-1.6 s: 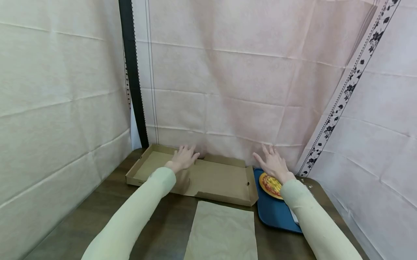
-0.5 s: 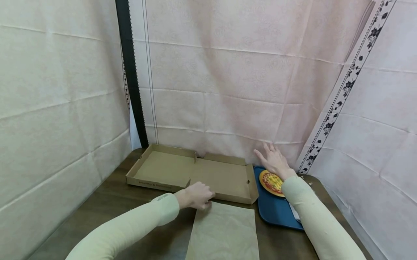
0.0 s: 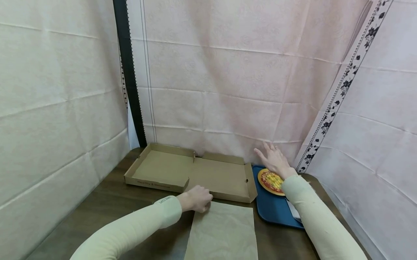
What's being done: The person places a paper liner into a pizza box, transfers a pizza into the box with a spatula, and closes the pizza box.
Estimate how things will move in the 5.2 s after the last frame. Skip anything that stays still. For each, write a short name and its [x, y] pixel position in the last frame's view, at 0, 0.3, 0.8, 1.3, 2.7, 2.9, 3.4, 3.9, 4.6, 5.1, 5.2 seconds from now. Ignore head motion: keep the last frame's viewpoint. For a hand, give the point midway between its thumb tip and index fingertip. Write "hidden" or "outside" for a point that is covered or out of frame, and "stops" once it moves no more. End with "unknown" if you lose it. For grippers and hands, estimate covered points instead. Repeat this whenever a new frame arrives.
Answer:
brown paper liner: [222, 232] [222, 231] [223, 230] [220, 233] [224, 229] [222, 231] [224, 227] [225, 223] [223, 211] [222, 203] [222, 201]
left hand: [203, 205] [204, 206] [206, 205] [206, 205] [209, 200] [207, 201] [205, 199] [205, 193] [200, 182] [199, 176] [199, 176]

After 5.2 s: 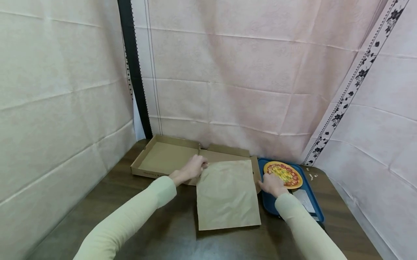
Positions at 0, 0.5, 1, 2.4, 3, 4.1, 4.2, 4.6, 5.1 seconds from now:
brown paper liner: [227, 194] [227, 186] [225, 179] [213, 164] [206, 161] [191, 152] [190, 152] [184, 151] [177, 149]
left hand: [204, 168] [201, 164] [198, 160] [182, 156] [176, 156] [162, 155] [161, 155] [154, 155] [148, 157]

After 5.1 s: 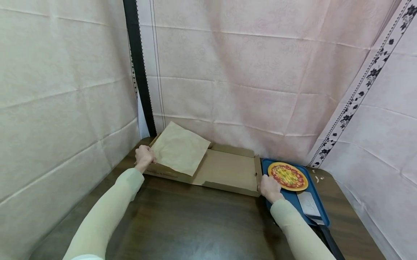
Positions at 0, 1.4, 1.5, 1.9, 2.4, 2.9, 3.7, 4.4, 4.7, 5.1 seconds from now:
brown paper liner: [180, 148] [174, 153] [174, 153] [174, 155] stops
left hand: [152, 155] [149, 159] [150, 159] [150, 160] [150, 157] [150, 157] [151, 158] [169, 156] [183, 158] [220, 166]
right hand: [259, 185] [260, 186] [259, 186] [260, 186] [260, 185] [259, 186] [259, 186] [259, 186] [261, 186] [276, 182]

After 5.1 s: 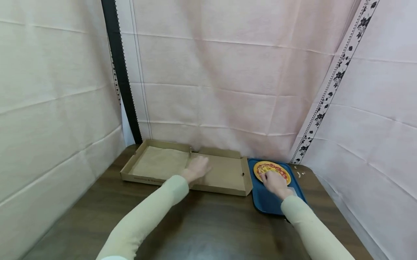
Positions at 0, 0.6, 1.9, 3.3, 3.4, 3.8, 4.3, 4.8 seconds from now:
metal spatula with black handle: [295, 196] [295, 196] hidden [290, 194] [289, 195] [289, 194] stops
left hand: [207, 168] [260, 188] [256, 200] stops
right hand: [262, 179] [291, 203] unknown

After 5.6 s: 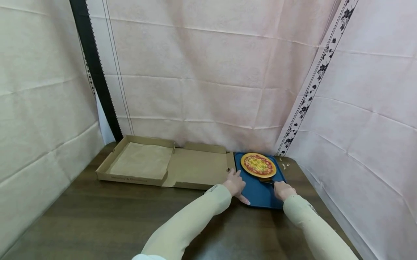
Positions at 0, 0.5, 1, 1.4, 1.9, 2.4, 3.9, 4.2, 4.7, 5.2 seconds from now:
left hand: [244, 196] [244, 196] [244, 196] [244, 196] [245, 196] [244, 196] [234, 180] [189, 162] [118, 162] [115, 167]

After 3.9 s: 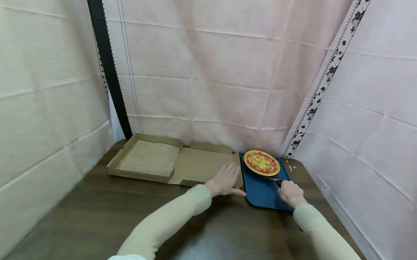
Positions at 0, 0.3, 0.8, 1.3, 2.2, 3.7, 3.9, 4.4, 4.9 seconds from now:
small round pizza: [262, 163] [261, 162] [260, 162] [260, 161] [252, 159] [220, 150] [216, 149] [204, 143] [191, 141]
metal spatula with black handle: [278, 181] [277, 180] [277, 181] [277, 179] [270, 177] [238, 166] [235, 164] [223, 157] [212, 155]
left hand: [240, 180] [196, 161] [128, 158] [125, 163] [129, 163] [134, 168] stops
right hand: [282, 191] [282, 190] [282, 190] [282, 189] [274, 185] [242, 173] [239, 172] [227, 165] [215, 162]

